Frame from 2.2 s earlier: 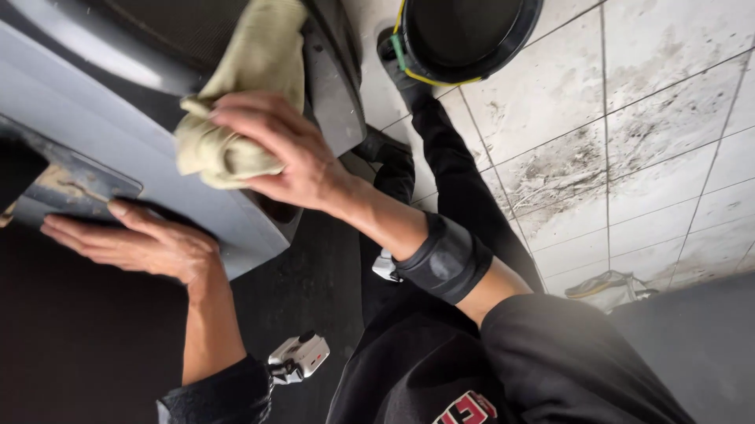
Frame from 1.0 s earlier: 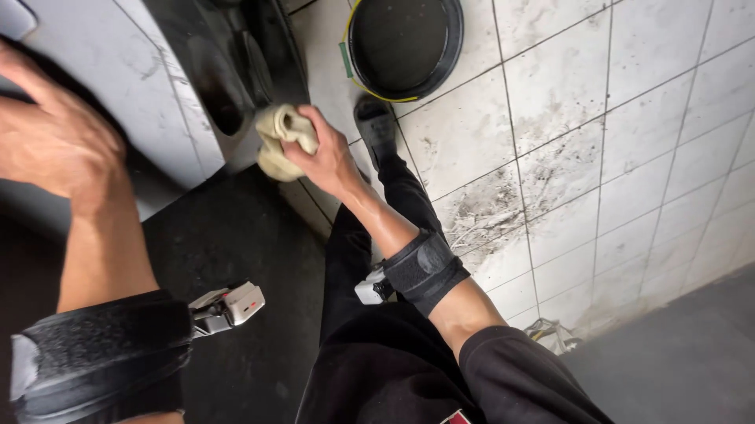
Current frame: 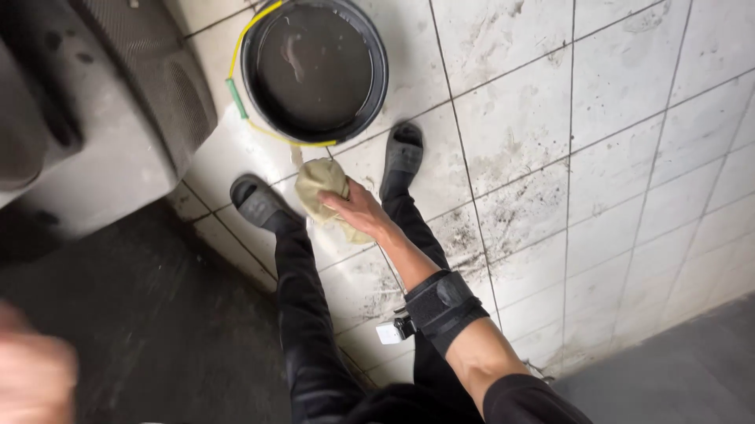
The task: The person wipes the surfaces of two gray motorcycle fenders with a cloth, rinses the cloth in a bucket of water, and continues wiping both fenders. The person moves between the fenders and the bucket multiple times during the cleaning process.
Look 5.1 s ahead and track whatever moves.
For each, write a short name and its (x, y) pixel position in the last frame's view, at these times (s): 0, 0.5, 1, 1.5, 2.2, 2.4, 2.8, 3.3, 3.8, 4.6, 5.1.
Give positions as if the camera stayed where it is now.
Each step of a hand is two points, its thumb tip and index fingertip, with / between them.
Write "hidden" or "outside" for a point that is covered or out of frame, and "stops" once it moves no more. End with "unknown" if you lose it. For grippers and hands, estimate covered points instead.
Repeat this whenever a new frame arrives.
pale yellow cloth: (324, 194) (334, 77) (317, 83) (331, 114) (335, 100) (321, 96) (321, 88) (298, 77) (308, 95) (352, 119) (338, 112)
right hand: (317, 197)/(325, 177) (332, 100)/(346, 79) (340, 115)/(333, 98) (372, 163)/(351, 147) (330, 106)/(346, 80) (331, 116)/(332, 106) (360, 140)/(358, 117) (324, 114)/(317, 83) (336, 141)/(327, 122) (376, 126)/(378, 86) (355, 94)/(335, 80)

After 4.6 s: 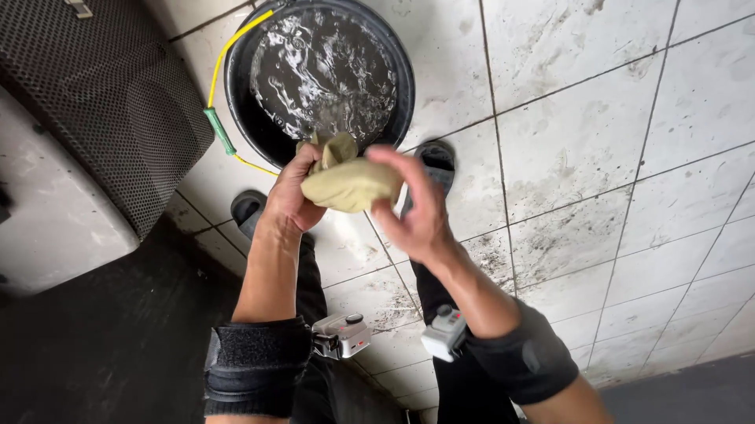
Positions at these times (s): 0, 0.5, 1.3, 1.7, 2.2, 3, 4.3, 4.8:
pale yellow cloth: (346, 179) (331, 164) (327, 172) (334, 166) (335, 152) hidden (315, 156) hidden
left hand: (320, 149)/(340, 148) (297, 112)/(354, 135) (332, 176)/(347, 182) (343, 161)/(354, 177) (363, 167)/(355, 164) (340, 136)/(321, 140) (345, 167)/(320, 169) (336, 151)/(318, 161)
right hand: (373, 199)/(375, 154) (354, 143)/(331, 120) (333, 159)/(309, 122) (332, 134)/(309, 108) (322, 116)/(309, 121) (321, 97)/(317, 103) (299, 108)/(288, 119) (303, 96)/(309, 98)

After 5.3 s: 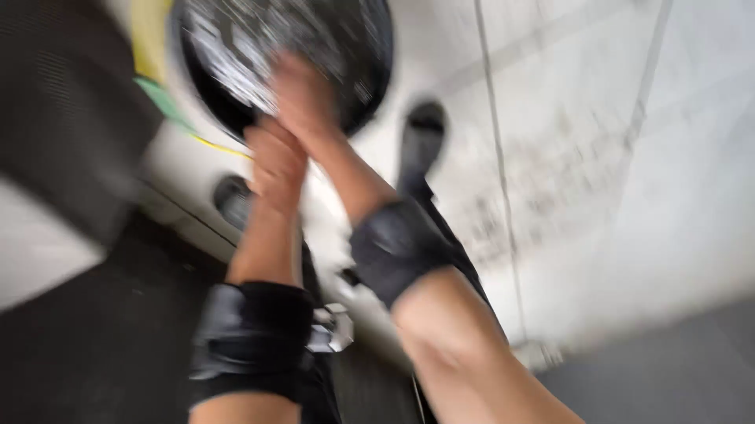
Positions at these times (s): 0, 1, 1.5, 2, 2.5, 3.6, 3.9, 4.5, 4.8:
pale yellow cloth: hidden (224, 277) (226, 357) hidden outside outside hidden outside outside
left hand: (314, 134)/(300, 137) (265, 306)/(195, 276) unknown
right hand: (280, 73)/(276, 71) (217, 285)/(224, 228) (201, 362)/(217, 302) unknown

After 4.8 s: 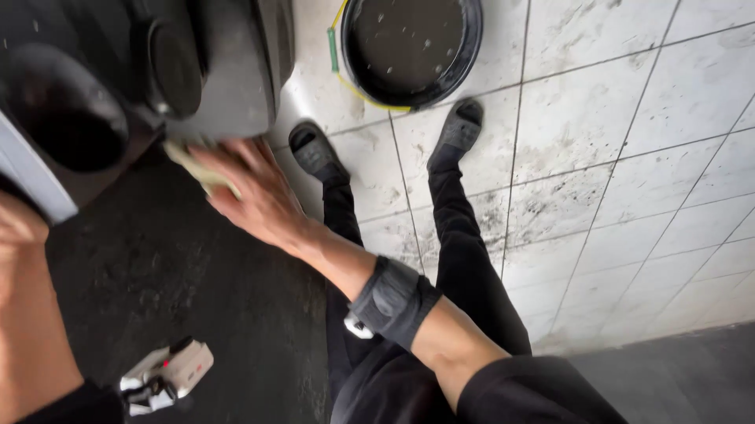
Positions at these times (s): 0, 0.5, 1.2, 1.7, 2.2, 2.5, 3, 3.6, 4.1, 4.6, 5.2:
pale yellow cloth: (201, 168) (54, 43) (147, 21) (183, 37) (70, 31) (148, 44) (182, 3) (216, 90) (213, 89) (232, 108) (250, 128)
left hand: (26, 125)/(67, 94) outside/(36, 64) outside/(39, 65) (22, 64)/(78, 39) (24, 77)/(83, 49) (72, 77)/(125, 56) (74, 43)/(125, 27) (122, 67)/(162, 50) (142, 107)/(173, 91) (91, 115)/(127, 96) outside/(14, 112)
right hand: (214, 192)/(198, 148) (124, 76)/(72, 29) (152, 47)/(138, 15) (194, 48)/outside (103, 44)/outside (174, 81)/(160, 30) (189, 34)/(187, 4) (224, 99)/(206, 68) (217, 102)/(218, 60) (233, 32)/(246, 37) (272, 166)/(243, 139)

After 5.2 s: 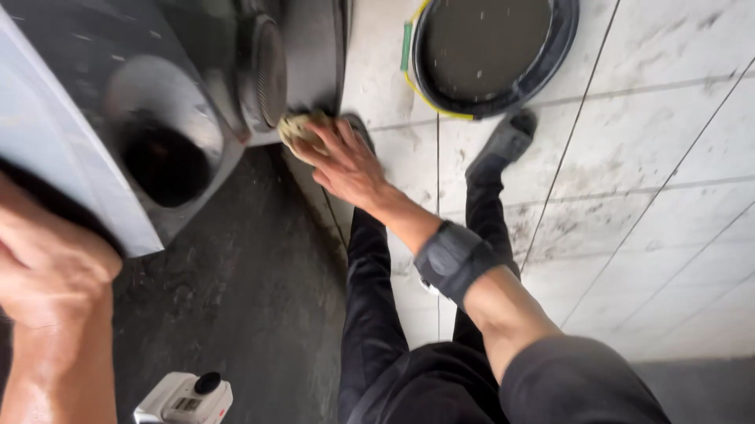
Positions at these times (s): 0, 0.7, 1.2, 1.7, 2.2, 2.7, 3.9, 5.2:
pale yellow cloth: (301, 132) (285, 127) (326, 191) (296, 217) (250, 197) (154, 145) (347, 81) hidden
left hand: (2, 169)/(65, 123) (79, 163)/(79, 133) unknown
right hand: (317, 174)/(293, 144) (281, 145)/(266, 122) (338, 205)/(331, 179) (328, 203)/(317, 191) (247, 213)/(223, 177) (205, 156)/(167, 150) (371, 88)/(334, 58) (280, 2)/outside

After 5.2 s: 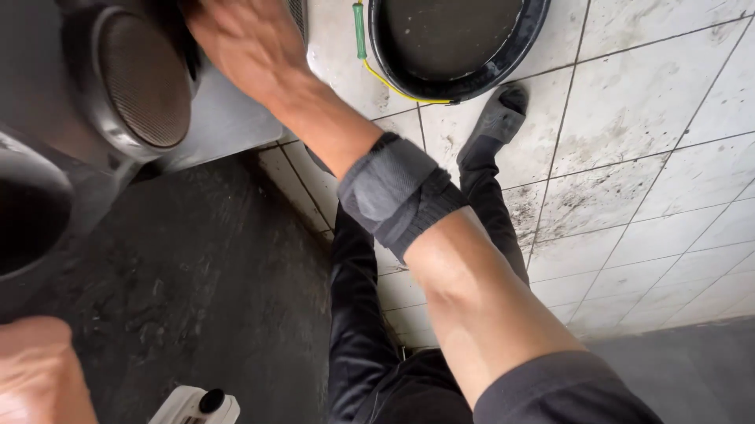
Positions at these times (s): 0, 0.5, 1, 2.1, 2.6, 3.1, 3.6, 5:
pale yellow cloth: hidden (268, 176) (720, 286) outside outside outside outside hidden
right hand: (209, 18)/(195, 11) (286, 218)/(278, 207) (730, 275)/(732, 261) outside outside outside outside unknown

